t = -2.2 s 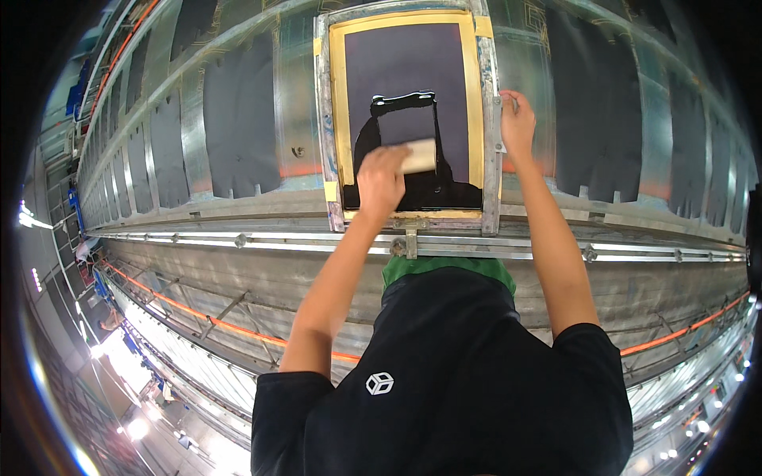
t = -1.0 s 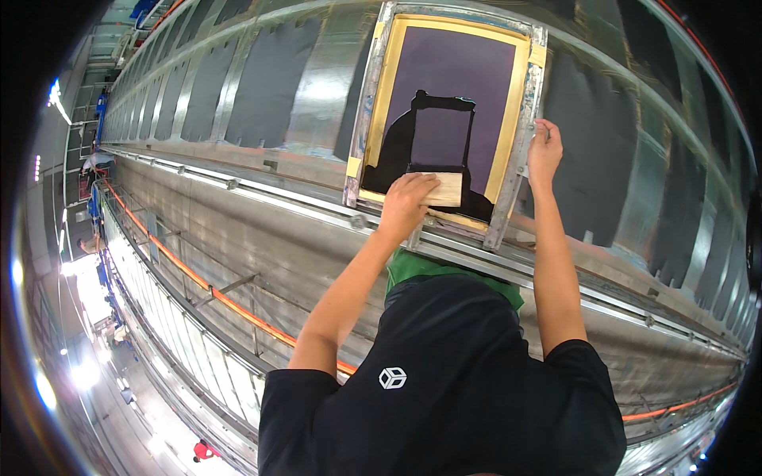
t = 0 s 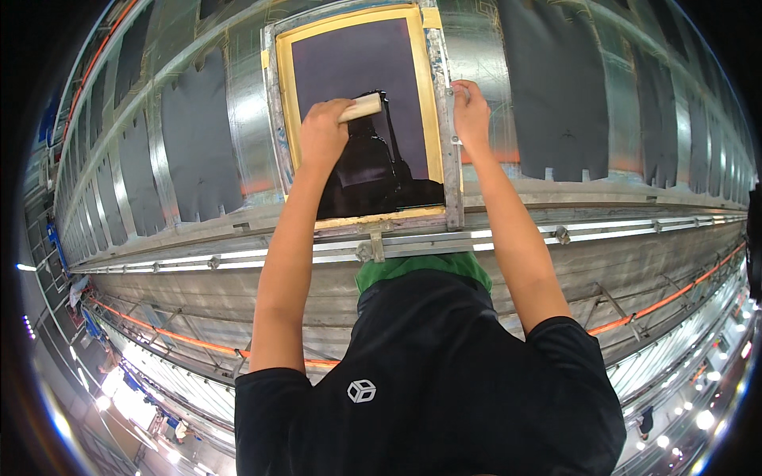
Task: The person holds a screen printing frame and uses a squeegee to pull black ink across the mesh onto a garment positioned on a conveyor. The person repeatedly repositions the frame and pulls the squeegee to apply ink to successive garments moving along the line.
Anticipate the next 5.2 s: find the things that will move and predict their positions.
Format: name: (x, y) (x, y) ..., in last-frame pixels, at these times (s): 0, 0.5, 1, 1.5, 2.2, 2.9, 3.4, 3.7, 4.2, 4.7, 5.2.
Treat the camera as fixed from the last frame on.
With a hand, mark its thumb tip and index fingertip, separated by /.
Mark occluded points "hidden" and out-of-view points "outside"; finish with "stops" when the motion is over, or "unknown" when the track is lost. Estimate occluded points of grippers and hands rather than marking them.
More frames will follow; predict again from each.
screen printing frame with yellow tape: (361, 113) (363, 113) (362, 116) (240, 144) (219, 155) (217, 152) (220, 152) (208, 155) (151, 183) (159, 183) (158, 183)
wooden squeegee: (354, 109) (359, 125) (371, 185) (248, 208) (214, 200) (209, 185) (217, 208) (206, 221) (160, 230) (152, 210) (156, 221)
left hand: (340, 121)/(352, 104) (342, 140)/(354, 122) (359, 200)/(372, 178) (248, 222)/(246, 203) (209, 207)/(211, 195) (205, 194)/(207, 180) (214, 215)/(216, 202) (205, 230)/(202, 216) (161, 238)/(157, 226) (150, 215)/(150, 208) (154, 223)/(154, 215)
right hand: (458, 85)/(456, 85) (459, 86)/(457, 85) (460, 80)/(458, 78) (303, 96)/(306, 92) (266, 116)/(273, 113) (266, 116)/(272, 114) (270, 113)/(274, 112) (239, 112)/(245, 107) (170, 158)/(174, 155) (176, 157)/(182, 153) (177, 157)/(182, 153)

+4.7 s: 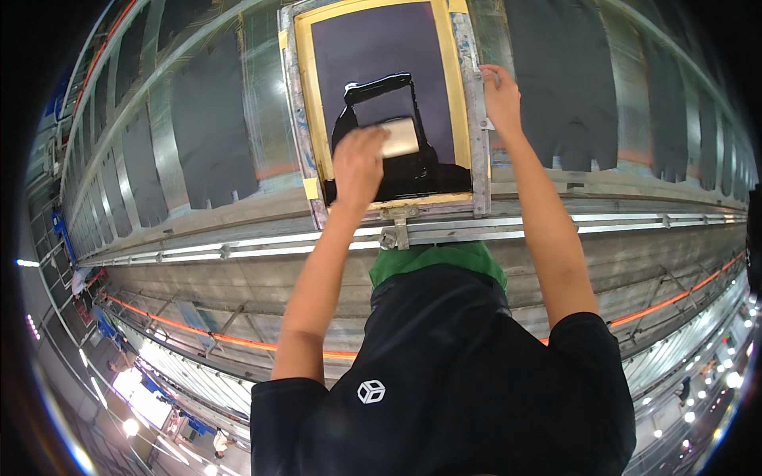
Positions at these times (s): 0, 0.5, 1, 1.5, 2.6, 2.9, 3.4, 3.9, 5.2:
screen printing frame with yellow tape: (382, 100) (380, 99) (381, 98) (336, 102) (225, 146) (226, 145) (225, 145) (205, 150) (160, 179)
wooden squeegee: (388, 139) (393, 162) (387, 135) (347, 186) (210, 156) (223, 187) (218, 161) (213, 213) (153, 192)
left hand: (374, 149)/(385, 133) (378, 166)/(393, 149) (372, 146)/(387, 127) (338, 201)/(341, 180) (206, 169)/(208, 155) (217, 195)/(220, 181) (211, 171)/(215, 157) (213, 225)/(208, 209) (152, 201)/(150, 192)
right hand: (484, 70)/(481, 69) (483, 71)/(480, 69) (482, 69)/(478, 69) (435, 51)/(434, 49) (277, 103)/(283, 100) (280, 103)/(285, 101) (279, 104)/(284, 101) (236, 100)/(242, 95) (180, 152)/(186, 148)

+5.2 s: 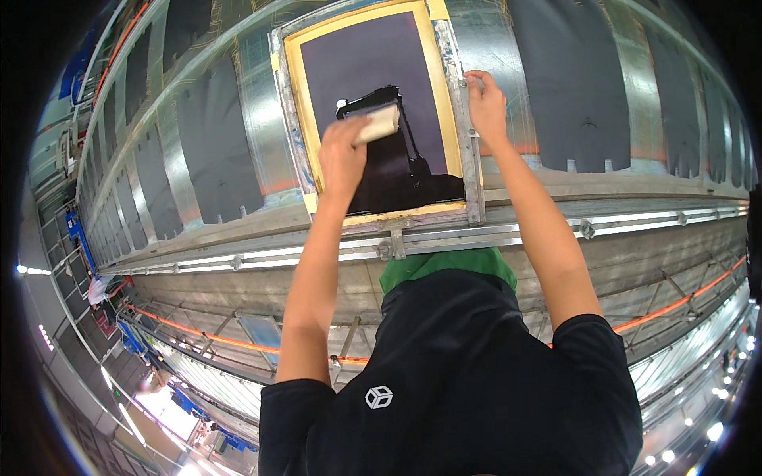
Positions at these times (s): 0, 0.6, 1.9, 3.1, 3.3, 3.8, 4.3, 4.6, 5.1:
screen printing frame with yellow tape: (374, 112) (372, 109) (223, 163) (229, 161) (233, 159) (219, 163) (165, 196) stops
wooden squeegee: (370, 126) (368, 127) (241, 220) (222, 165) (230, 183) (221, 219) (178, 234) (181, 246) (168, 209)
left hand: (357, 144)/(368, 124) (357, 143)/(369, 123) (243, 234)/(238, 216) (218, 176)/(221, 164) (226, 191)/(229, 179) (223, 227)/(216, 214) (181, 241)/(175, 231) (183, 252)/(179, 241) (168, 216)/(166, 207)
right hand: (469, 78)/(468, 77) (470, 77)/(468, 75) (277, 120)/(281, 117) (280, 119)/(286, 117) (285, 117)/(290, 114) (246, 118)/(251, 113) (185, 169)/(189, 164) stops

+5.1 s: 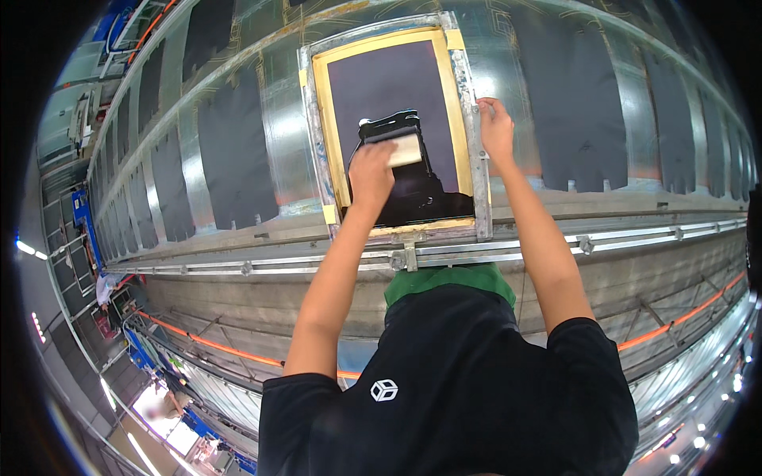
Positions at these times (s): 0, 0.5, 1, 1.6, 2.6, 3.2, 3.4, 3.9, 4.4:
screen printing frame with yellow tape: (392, 129) (390, 131) (399, 131) (505, 115) (505, 94) (551, 115) stops
wooden squeegee: (394, 152) (385, 132) (405, 197) (373, 199) (366, 207) (356, 201) stops
left hand: (382, 166)/(394, 147) (377, 143)/(386, 127) (388, 214)/(402, 190) (364, 208)/(373, 187) (359, 209)/(366, 191) (351, 206)/(359, 187) stops
right hand: (481, 103)/(480, 102) (479, 103)/(478, 102) (478, 107)/(478, 101) (465, 116)/(461, 105) (459, 131)/(466, 113) (487, 103)/(495, 88) (552, 92)/(582, 89) (572, 113)/(593, 113) (559, 100)/(577, 95)

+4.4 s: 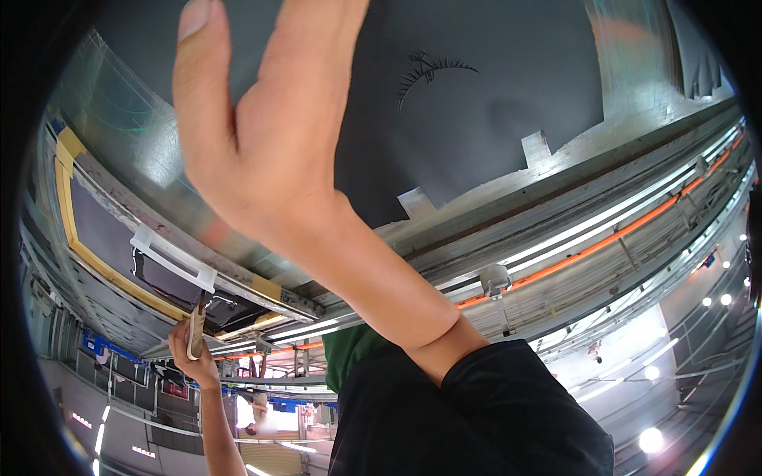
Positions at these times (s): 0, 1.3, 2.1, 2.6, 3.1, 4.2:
screen printing frame with yellow tape: (149, 256) (134, 267) (147, 234) (142, 319) (143, 299) (142, 298)
wooden squeegee: (196, 330) (201, 323) (212, 338) (165, 342) (171, 331) (172, 328)
left hand: (196, 339)/(187, 322) (201, 335)/(189, 318) (224, 335)/(203, 340) (173, 345)/(169, 339) (181, 337)/(168, 333) (176, 331)/(168, 328)
right hand: (176, 82)/outside (139, 254)/(135, 235) (87, 208)/(87, 172) (122, 292)/(120, 284) (128, 275)/(127, 266) (133, 274)/(133, 265)

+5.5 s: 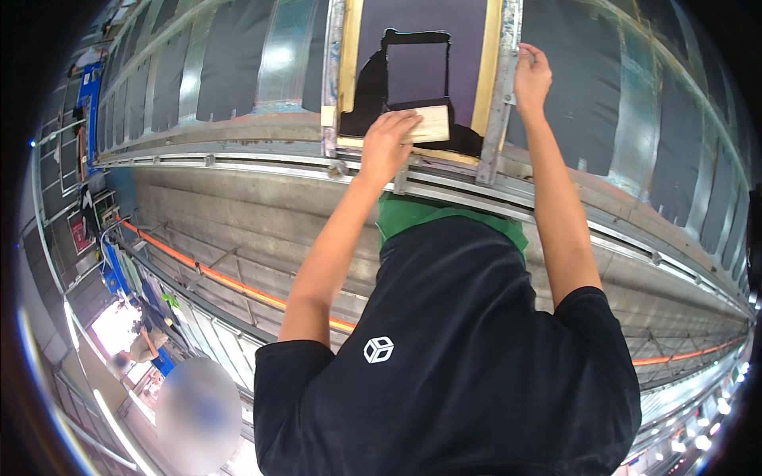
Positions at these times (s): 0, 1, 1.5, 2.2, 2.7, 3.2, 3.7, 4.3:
screen printing frame with yellow tape: (419, 62) (385, 58) (384, 56) (377, 48) (248, 62) (256, 66) stops
wooden squeegee: (418, 124) (378, 47) (371, 73) (360, 116) (237, 115) (237, 110) (235, 107) (238, 101)
left hand: (406, 142)/(419, 119) (362, 56)/(375, 41) (359, 83)/(370, 69) (348, 130)/(359, 108) (236, 128)/(235, 109) (233, 118)/(238, 106) (231, 114)/(236, 103) (233, 108)/(239, 96)
right hand: (524, 48)/(522, 46) (478, 48)/(478, 47) (479, 49)/(479, 48) (475, 25)/(474, 23) (302, 36)/(306, 34) (308, 38)/(314, 38) (308, 40)/(313, 40) (315, 38)/(320, 38)

